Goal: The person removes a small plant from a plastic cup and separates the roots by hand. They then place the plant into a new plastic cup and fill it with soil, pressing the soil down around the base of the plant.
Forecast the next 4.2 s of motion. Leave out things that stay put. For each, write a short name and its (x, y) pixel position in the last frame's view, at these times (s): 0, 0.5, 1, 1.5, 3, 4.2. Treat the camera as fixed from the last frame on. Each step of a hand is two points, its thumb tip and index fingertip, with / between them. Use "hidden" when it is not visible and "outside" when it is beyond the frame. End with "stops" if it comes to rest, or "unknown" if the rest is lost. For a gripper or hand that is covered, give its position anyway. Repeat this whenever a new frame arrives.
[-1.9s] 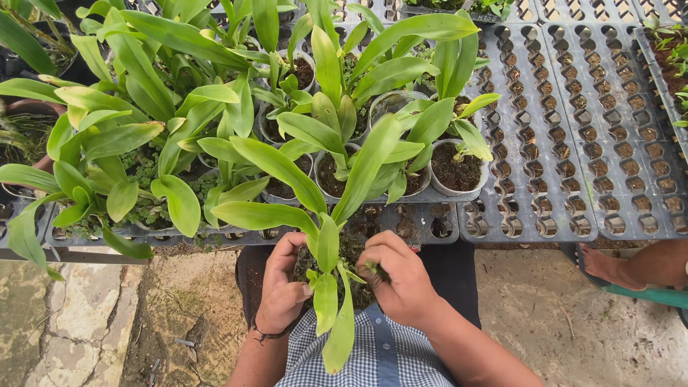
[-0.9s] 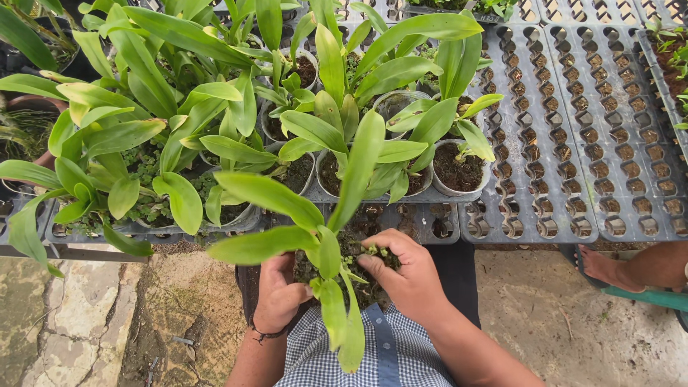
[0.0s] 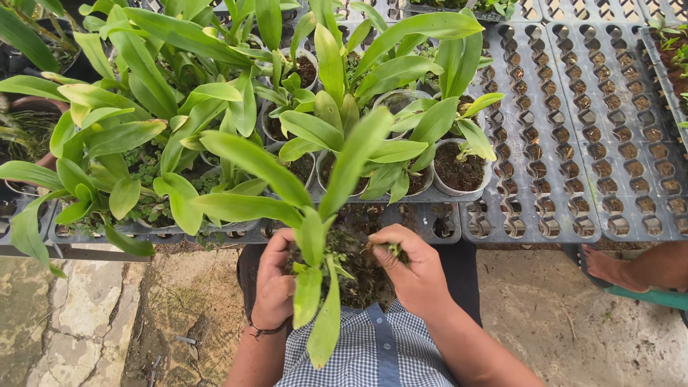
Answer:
leafy green plant with mossy root ball: (313, 236) (326, 238) (298, 224) (281, 214) (337, 239) (345, 240)
left hand: (298, 286)/(307, 248) (305, 284)/(314, 239) (303, 269)/(296, 238) (288, 263)/(287, 222) (321, 277)/(309, 231) (329, 277)/(320, 234)
right hand: (376, 250)/(371, 241) (381, 247)/(378, 255) (371, 250)/(360, 239) (374, 247)/(375, 253) (366, 262)/(358, 236) (365, 249)/(362, 249)

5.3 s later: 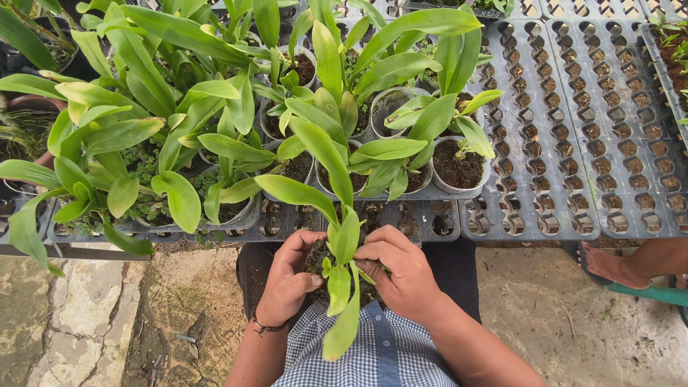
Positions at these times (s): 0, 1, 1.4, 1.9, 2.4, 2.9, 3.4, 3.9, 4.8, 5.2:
leafy green plant with mossy root ball: (343, 239) (364, 242) (360, 242) (370, 245) (348, 235) (324, 217) (293, 208) (334, 212) (327, 215) (324, 207)
left hand: (318, 280)/(329, 243) (333, 281)/(325, 240) (335, 282)/(329, 236) (338, 276)/(327, 236) (322, 275)/(320, 238) (309, 264)/(309, 237) (288, 258)/(284, 228) (309, 257)/(316, 241) (297, 254)/(303, 233) (301, 260)/(297, 246)
right hand: (358, 259)/(356, 255) (363, 258)/(356, 257) (372, 250)/(362, 246) (362, 255)/(362, 259) (368, 253)/(356, 243) (381, 240)/(373, 240) (375, 257)/(364, 238) (366, 251)/(361, 226) (372, 244)/(368, 248) (395, 241)/(387, 240)

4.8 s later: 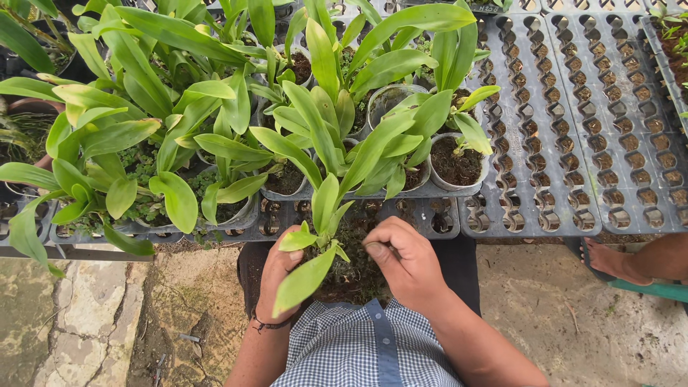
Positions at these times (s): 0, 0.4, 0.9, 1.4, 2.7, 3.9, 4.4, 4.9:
leafy green plant with mossy root ball: (326, 215) (322, 207) (327, 209) (338, 207) (343, 210) (343, 210) (323, 208) (311, 204)
left hand: (296, 254)/(302, 233) (300, 260)/(295, 246) (306, 251)/(310, 230) (322, 252)/(309, 228) (328, 254)/(308, 228) (326, 254)/(309, 228) (309, 256)/(301, 229) (300, 249)/(286, 225)
right hand: (369, 244)/(366, 247) (391, 240)/(384, 239) (386, 249)/(380, 245) (358, 257)/(359, 257) (353, 259)/(356, 258) (366, 246)/(361, 236) (392, 229)/(392, 222) (409, 248)/(414, 241)

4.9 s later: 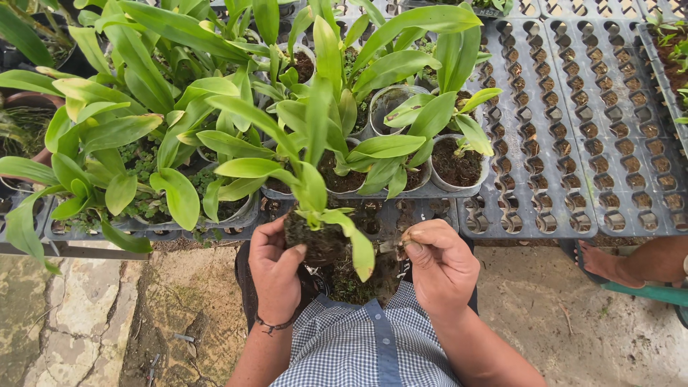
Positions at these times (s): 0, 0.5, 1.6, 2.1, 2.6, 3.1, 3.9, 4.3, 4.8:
leafy green plant with mossy root ball: (312, 202) (325, 206) (344, 213) (348, 212) (352, 211) (354, 210) (326, 208) (345, 226) (346, 236)
left hand: (301, 247)/(287, 223) (303, 240)/(308, 229) (340, 270)/(315, 223) (332, 273)/(324, 234) (334, 270)/(319, 237) (335, 268)/(319, 233) (315, 265)/(302, 228) (338, 277)/(314, 228) (336, 277)/(316, 231)
right hand: (411, 246)/(416, 239) (366, 249)/(365, 224) (352, 254)/(350, 238) (365, 252)/(351, 240) (358, 242)/(351, 237) (357, 242)/(350, 234) (378, 236)/(381, 238) (360, 247)/(360, 245) (361, 255)/(359, 237)

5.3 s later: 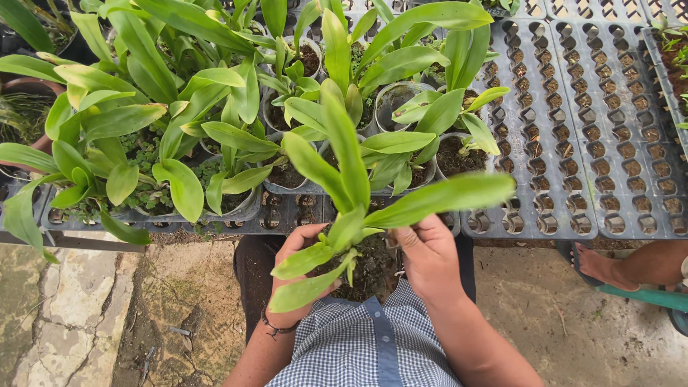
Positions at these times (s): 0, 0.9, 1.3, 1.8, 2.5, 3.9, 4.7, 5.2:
leafy green plant with mossy root ball: (345, 231) (350, 232) (353, 230) (344, 218) (331, 216) (326, 221) (345, 238) (347, 217)
left hand: (343, 278)/(326, 229) (332, 268)/(318, 222) (334, 261)/(319, 223) (334, 260)/(310, 222) (319, 257)/(299, 219) (353, 266)/(327, 215) (340, 271)/(317, 224) (338, 255)/(318, 229)
right hand: (398, 226)/(393, 216) (362, 263)/(361, 244) (376, 249)/(379, 238) (366, 245)/(366, 247) (392, 237)/(393, 241) (366, 261)/(366, 256) (365, 251)/(366, 249) (373, 246)/(374, 232)

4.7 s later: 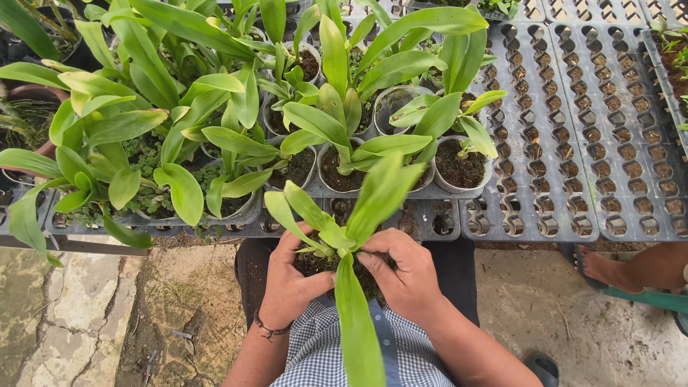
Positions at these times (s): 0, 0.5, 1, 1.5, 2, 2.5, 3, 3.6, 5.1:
leafy green plant with mossy root ball: (343, 241) (345, 220) (355, 219) (362, 228) (360, 226) (364, 236) (343, 220) (360, 228) (353, 221)
left hand: (338, 273)/(316, 227) (336, 258)/(316, 232) (349, 284)/(324, 237) (350, 286)/(323, 251) (338, 268)/(319, 252) (344, 271)/(315, 263) (332, 268)/(327, 245) (343, 275)/(327, 267) (336, 281)/(304, 246)
right hand: (363, 253)/(363, 252) (371, 249)/(372, 235) (382, 235)/(375, 224) (381, 234)/(373, 226) (377, 255)/(367, 250) (363, 257)/(354, 247) (369, 265)/(368, 271) (363, 253)/(359, 242) (379, 242)/(376, 220)

